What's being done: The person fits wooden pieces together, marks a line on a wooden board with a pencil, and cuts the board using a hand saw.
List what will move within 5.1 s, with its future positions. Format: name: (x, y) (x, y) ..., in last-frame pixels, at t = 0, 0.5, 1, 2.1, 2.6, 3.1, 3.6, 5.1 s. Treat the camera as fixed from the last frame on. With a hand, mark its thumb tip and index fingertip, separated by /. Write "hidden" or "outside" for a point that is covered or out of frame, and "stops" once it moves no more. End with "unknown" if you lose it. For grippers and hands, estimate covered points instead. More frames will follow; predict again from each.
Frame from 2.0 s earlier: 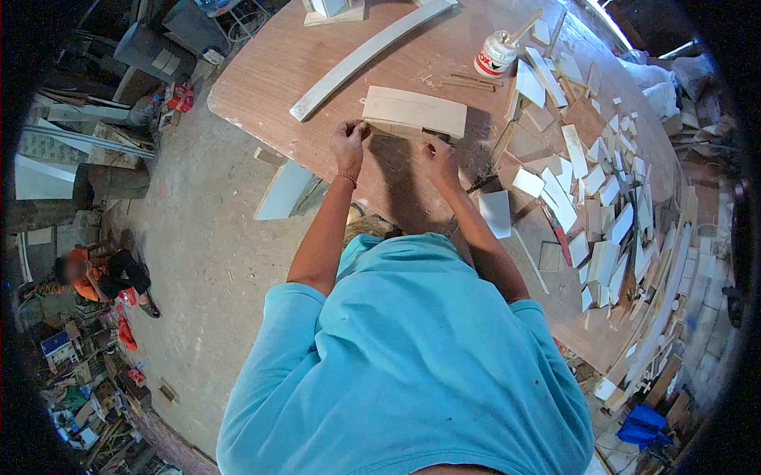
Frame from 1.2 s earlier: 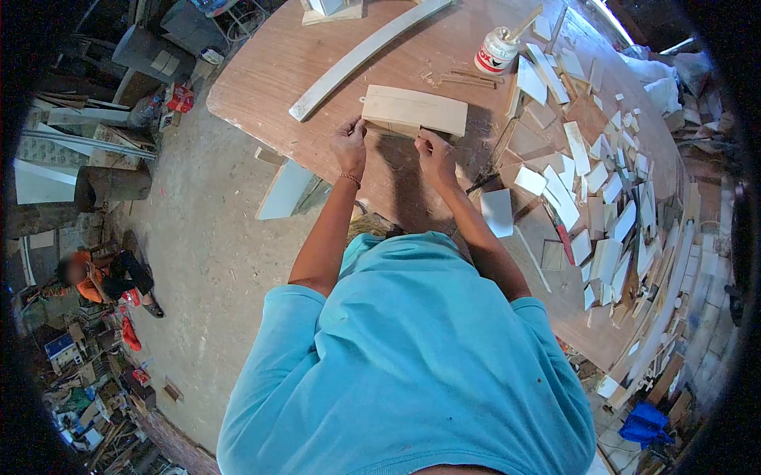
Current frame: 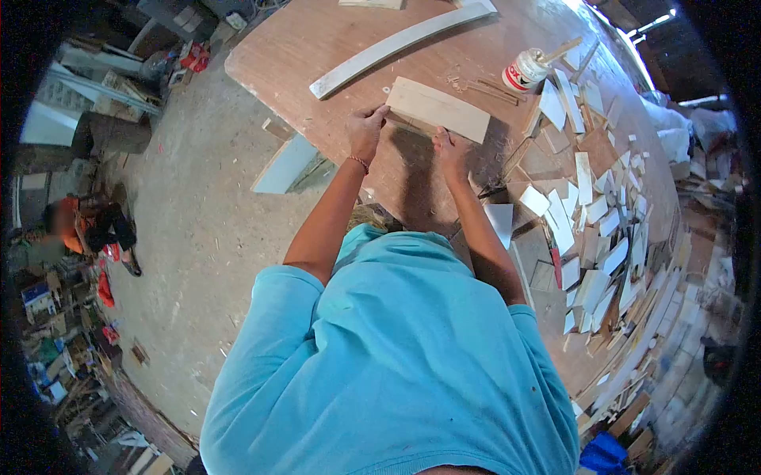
left hand: (383, 105)/(384, 106) (383, 105)/(383, 109) (384, 109)/(385, 117) (385, 103)/(387, 106) (393, 102)/(392, 106) (395, 102)/(393, 106) (394, 102)/(391, 106) (399, 109)/(432, 127)

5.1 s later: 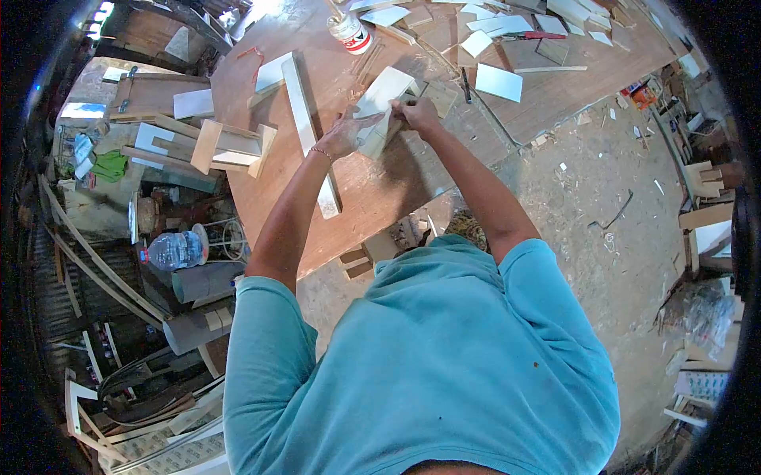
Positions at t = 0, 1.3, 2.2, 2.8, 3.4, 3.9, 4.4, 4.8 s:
left hand: (363, 142)/(386, 117) (362, 142)/(383, 117) (366, 139)/(384, 118) (364, 134)/(385, 116) (359, 140)/(383, 115) (361, 138)/(384, 115) (361, 137)/(374, 105) (358, 146)/(360, 128)
right hand: (387, 108)/(397, 109) (361, 158)/(399, 117) unknown

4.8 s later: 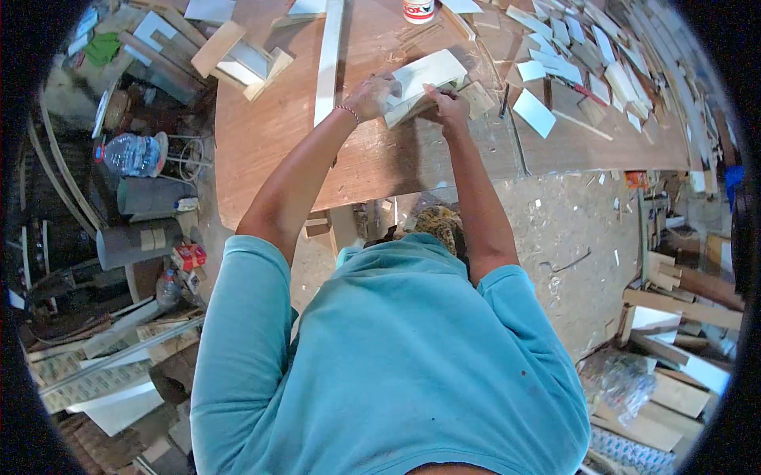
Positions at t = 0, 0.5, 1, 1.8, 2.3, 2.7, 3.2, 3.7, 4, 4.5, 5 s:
small pale wooden board: (407, 110) (406, 109) (408, 109) (408, 110) (406, 111) (407, 111) (406, 111) (414, 107) (415, 107) (425, 105) (427, 107)
left hand: (387, 110)/(396, 93) (388, 112)/(405, 102) (400, 102)/(399, 95) (403, 108)/(398, 96) (377, 110)/(402, 101) (375, 110)/(400, 100) (380, 114)/(400, 100) (409, 99)/(404, 95) (416, 93)/(410, 90) stops

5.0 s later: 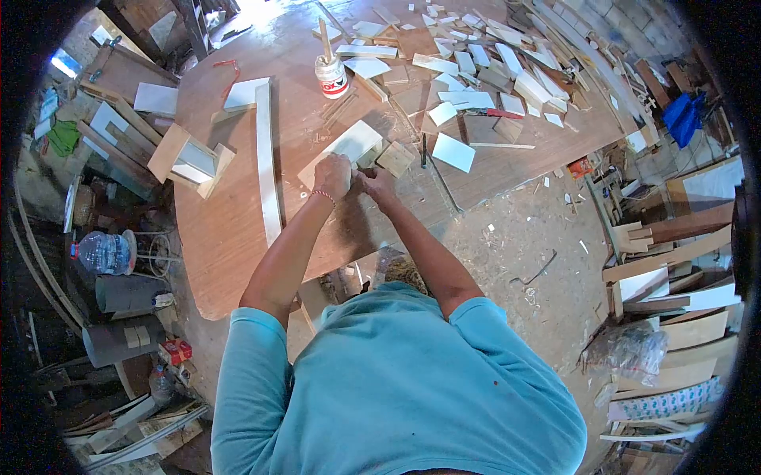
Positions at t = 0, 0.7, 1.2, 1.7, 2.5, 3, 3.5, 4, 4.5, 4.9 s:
small pale wooden board: (353, 179) (355, 177) (355, 169) (356, 163) (357, 164) (354, 167) (361, 163) (355, 167) stops
brown plywood piece: (411, 103) (411, 103) (411, 103) (411, 103) (410, 107) (401, 104) (405, 158) (403, 166) (414, 153) (415, 144)
pencil: (367, 172) (374, 182) (402, 133) hidden hidden (416, 81) (412, 168) (427, 158) (440, 149) (442, 143)
right hand: (354, 172)/(361, 176) (362, 181)/(366, 186) (394, 131)/(397, 128) (399, 111)/(394, 100) (410, 106)/(397, 93) (405, 86)/(407, 85) (403, 180)/(403, 172) (409, 166)/(423, 140) (428, 149)/(431, 142) (435, 139)/(431, 138)

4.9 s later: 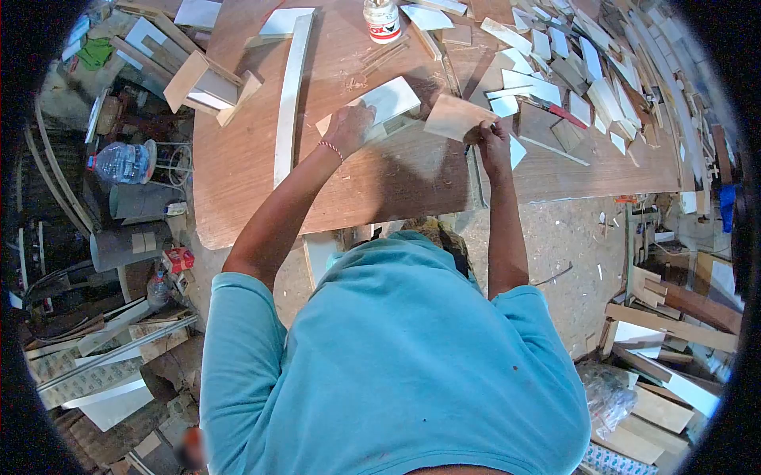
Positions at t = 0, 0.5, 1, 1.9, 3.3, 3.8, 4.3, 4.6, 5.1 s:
brown plywood piece: (458, 120) (426, 120) (416, 116) (410, 117) (411, 116) (413, 118) (431, 140) (434, 143) (449, 152)
pencil: (489, 128) (460, 114) (447, 108) hidden hidden hidden hidden hidden hidden
right hand: (482, 122)/(478, 118) (446, 110)/(443, 111) (437, 104)/(438, 107) (422, 112)/(425, 98) (426, 110)/(432, 104) (435, 111)/(438, 110) (434, 122)/(432, 114) (445, 119)/(446, 109) (437, 123)/(442, 113)

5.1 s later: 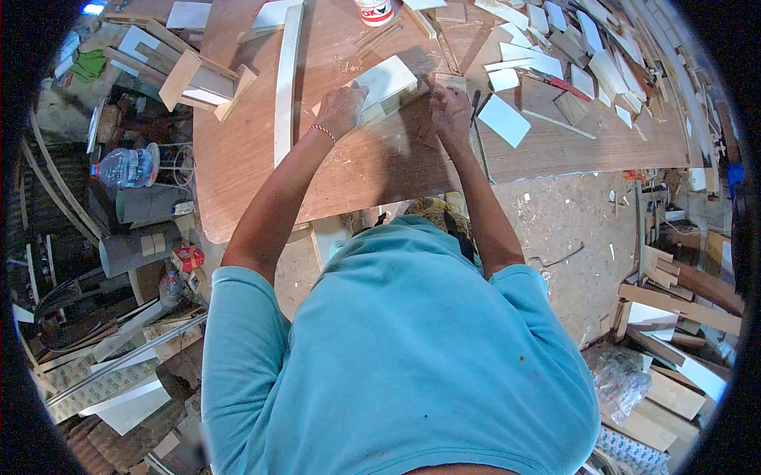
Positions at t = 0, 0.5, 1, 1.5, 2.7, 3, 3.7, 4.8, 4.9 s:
small pale wooden board: (371, 114) (369, 114) (368, 113) (368, 114) (416, 141) (467, 147) (580, 140) (478, 118) (466, 125)
brown plywood piece: (449, 128) (449, 120) (449, 120) (449, 120) (449, 120) (449, 120) (449, 120) (437, 133) (426, 145)
pencil: hidden (402, 115) (386, 111) (385, 112) (458, 154) (508, 155) (606, 166) (512, 126) (501, 131)
left hand: (364, 97)/(359, 97) (362, 99)/(360, 94) (361, 99)/(360, 98) (362, 100)/(359, 97) (391, 146)/(386, 140) (450, 156)/(454, 145) (561, 143)/(557, 141) (442, 166)/(418, 114) (420, 171)/(404, 118)
right hand: (435, 99)/(439, 89) (391, 116)/(397, 109) (371, 119)/(379, 107) (373, 118)/(377, 110) (442, 148)/(442, 155) (514, 154)/(502, 152) (604, 156)/(597, 157) (505, 119)/(502, 121) (493, 124)/(490, 125)

